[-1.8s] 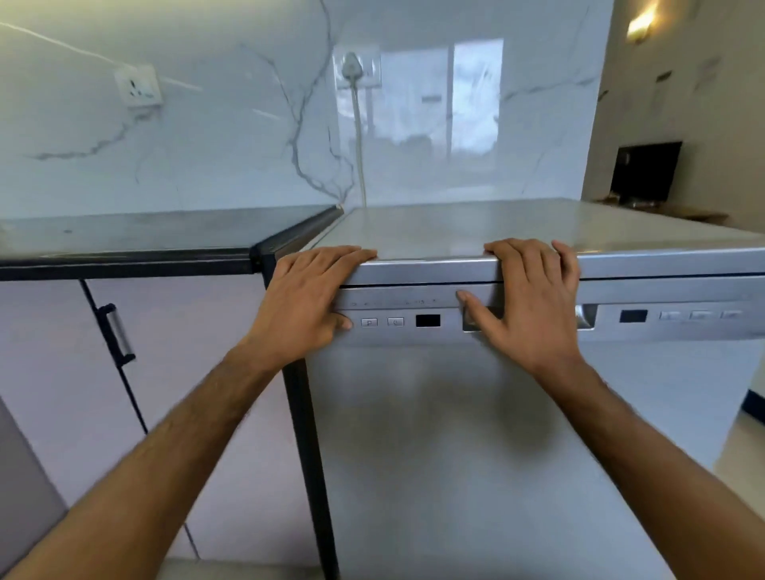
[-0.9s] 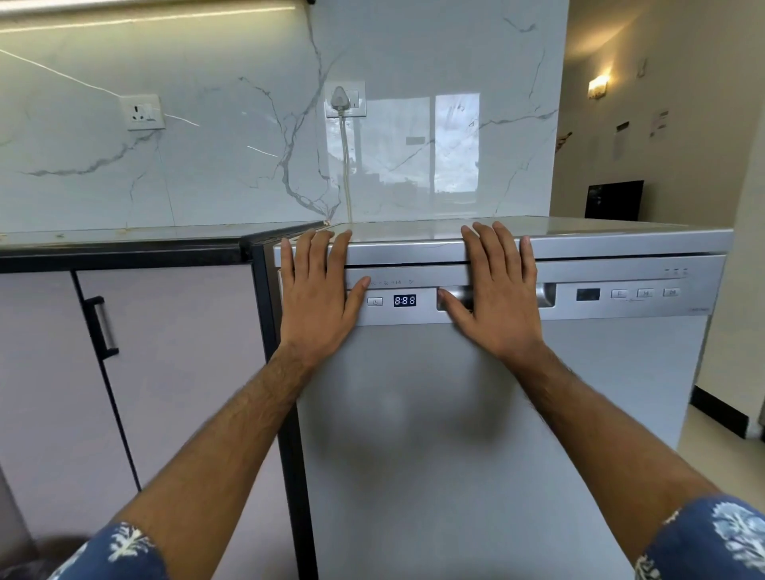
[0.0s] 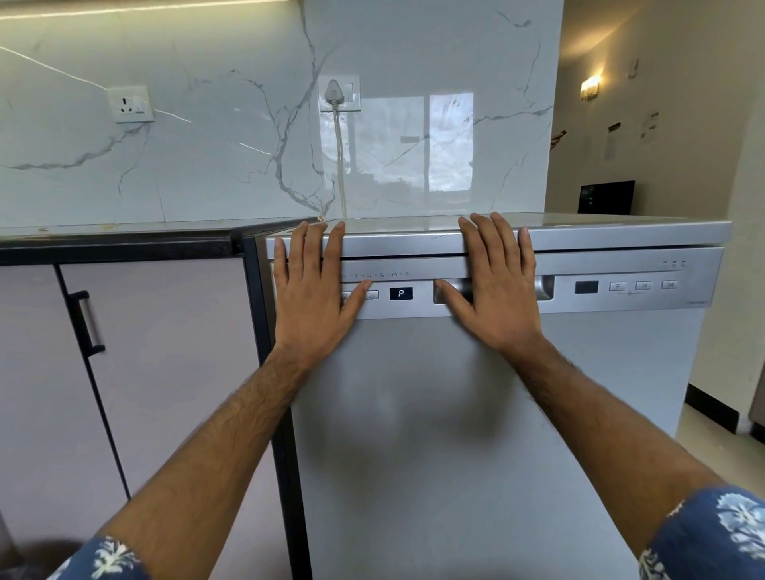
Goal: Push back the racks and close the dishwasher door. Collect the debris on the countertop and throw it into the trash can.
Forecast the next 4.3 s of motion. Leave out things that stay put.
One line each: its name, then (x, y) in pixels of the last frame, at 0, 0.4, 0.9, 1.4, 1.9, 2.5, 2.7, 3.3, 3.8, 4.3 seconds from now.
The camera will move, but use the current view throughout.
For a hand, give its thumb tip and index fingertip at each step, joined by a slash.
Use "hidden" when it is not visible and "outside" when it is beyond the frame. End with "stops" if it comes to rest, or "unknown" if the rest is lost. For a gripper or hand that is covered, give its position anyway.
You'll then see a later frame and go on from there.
left hand: (367, 275)/(334, 223) (363, 271)/(335, 223) (357, 266)/(332, 232) (344, 293)/(334, 230) (296, 150)/(302, 127) outside/(18, 53) outside (35, 193)/(36, 182) (40, 218)/(40, 214) (21, 221)/(37, 223)
right hand: (444, 270)/(471, 216) (445, 270)/(471, 217) (441, 271)/(471, 222) (450, 283)/(470, 222) (413, 144)/(414, 121) (160, 72)/(176, 71) (92, 98)/(115, 101) (104, 192)/(106, 193) (102, 214)/(104, 220) (111, 218)/(100, 219)

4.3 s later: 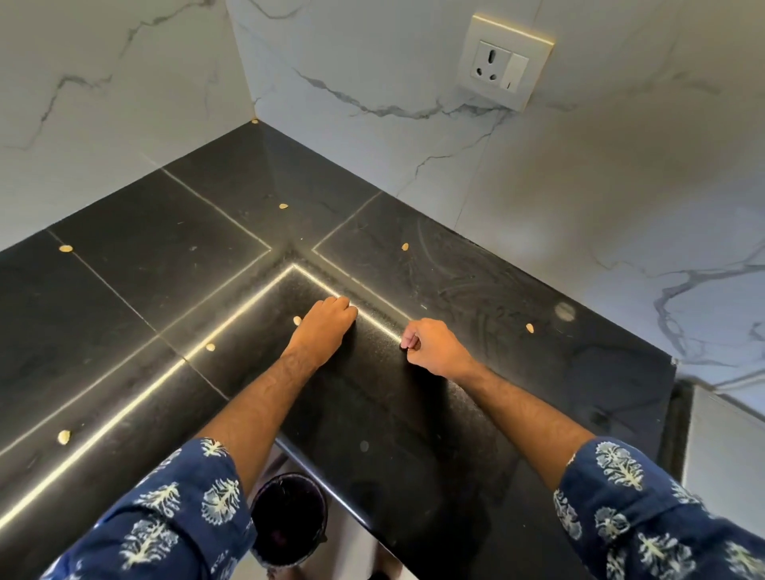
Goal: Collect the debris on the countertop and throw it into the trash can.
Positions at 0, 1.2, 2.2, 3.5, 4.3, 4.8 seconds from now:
left hand: (333, 320)/(346, 319) (439, 321)/(446, 324) (306, 332)/(309, 333) (299, 311)/(291, 308) (298, 328)/(286, 325) (274, 325)/(265, 327)
right hand: (418, 353)/(406, 349) (533, 327)/(539, 327) (423, 321)/(434, 324) (372, 307)/(360, 302) (403, 245)/(418, 247) (387, 246)/(391, 254)

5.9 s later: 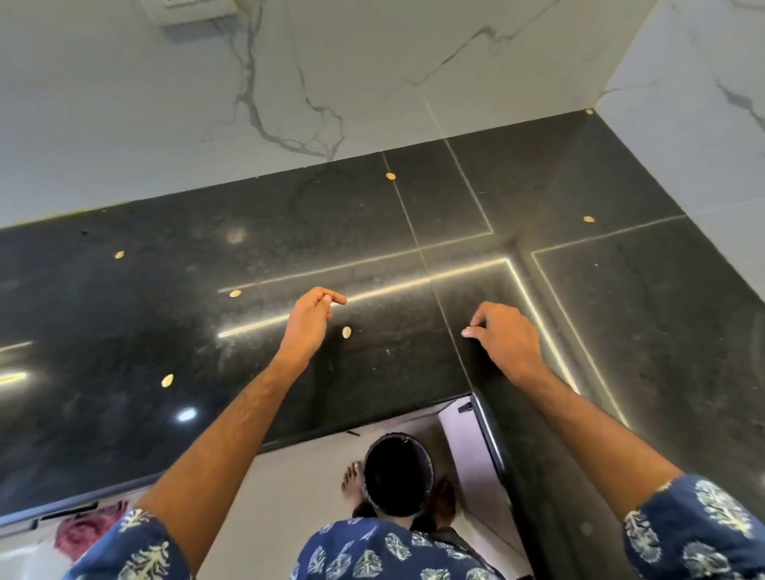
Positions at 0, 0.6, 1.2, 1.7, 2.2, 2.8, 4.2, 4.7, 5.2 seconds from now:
pale seed shell: (347, 332) hidden hidden hidden (372, 459) hidden hidden hidden hidden
left hand: (320, 299)/(341, 305) (349, 326)/(334, 326) (350, 322)/(344, 320) (360, 328)/(351, 335) (371, 436)/(392, 454) (392, 491)/(399, 488) (160, 458)/(153, 418) (151, 388)/(155, 377) (153, 385)/(161, 382)
right hand: (464, 330)/(477, 326) (464, 332)/(478, 336) (432, 329)/(430, 332) (431, 350)/(413, 344) (435, 441)/(413, 431) (421, 496)/(417, 497) (242, 464)/(230, 416) (218, 366)/(223, 335) (227, 313)/(222, 294)

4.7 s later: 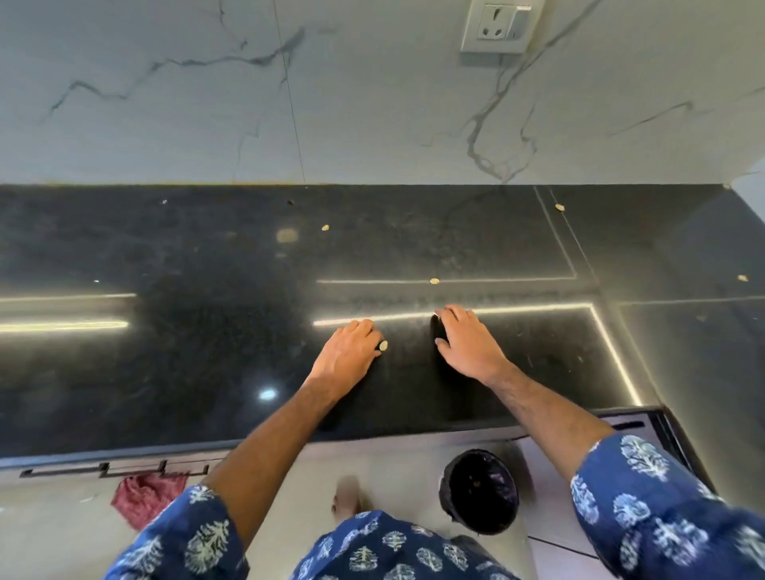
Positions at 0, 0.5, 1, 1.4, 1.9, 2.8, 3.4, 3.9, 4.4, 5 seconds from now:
pale seed shell: (382, 346) hidden hidden hidden hidden hidden (263, 284) hidden hidden hidden
left hand: (379, 349)/(376, 340) (377, 346)/(381, 346) (370, 351)/(369, 346) (372, 351)/(373, 344) (364, 342)/(368, 337) (249, 293)/(250, 283) (260, 269)/(271, 269) (352, 261)/(357, 263) (499, 243)/(500, 242) (567, 205)/(555, 200)
right hand: (439, 340)/(439, 314) (439, 296)/(430, 279) (440, 293)/(434, 292) (438, 293)/(432, 292) (382, 278)/(374, 275) (328, 234)/(335, 238) (341, 251)/(349, 252) (429, 264)/(407, 270) (554, 273)/(538, 270) (624, 255)/(618, 252)

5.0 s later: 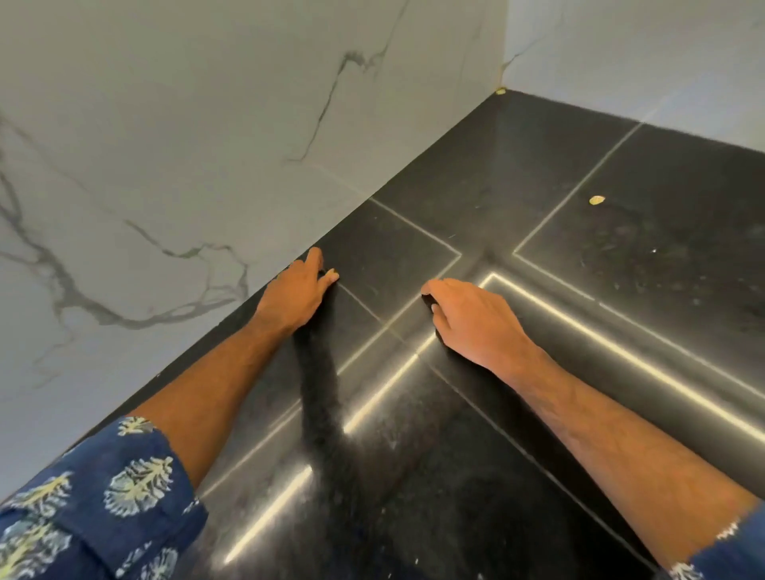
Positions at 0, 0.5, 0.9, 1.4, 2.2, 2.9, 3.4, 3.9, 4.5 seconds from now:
pale seed shell: (596, 200) (596, 198) (596, 197) (590, 180) (581, 154) hidden hidden hidden hidden
pale seed shell: (501, 91) (501, 91) (501, 91) (501, 91) (501, 91) (499, 92) (523, 166) hidden hidden
left hand: (334, 271)/(316, 275) (413, 252)/(402, 258) (471, 217)/(458, 228) (460, 210)/(452, 224) (453, 202)/(452, 219) (447, 214)/(458, 220) stops
right hand: (437, 301)/(429, 297) (595, 191)/(588, 183) (597, 196)/(598, 193) (593, 208)/(610, 207) (581, 151)/(562, 147) (505, 99)/(501, 87) (526, 167)/(529, 165) (550, 260)/(555, 253) (538, 266)/(549, 262)

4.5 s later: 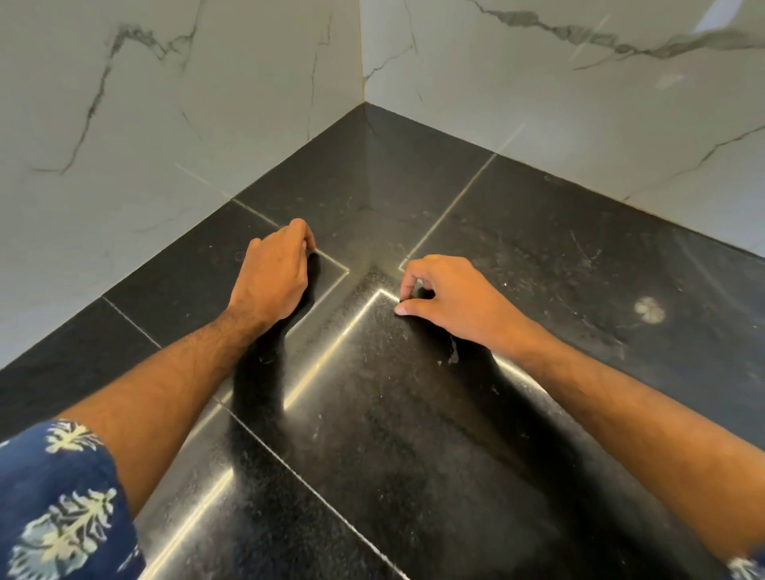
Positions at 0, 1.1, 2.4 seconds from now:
left hand: (296, 242)/(309, 249) (361, 464)/(388, 475) outside
right hand: (394, 307)/(405, 302) (466, 390)/(470, 412) outside

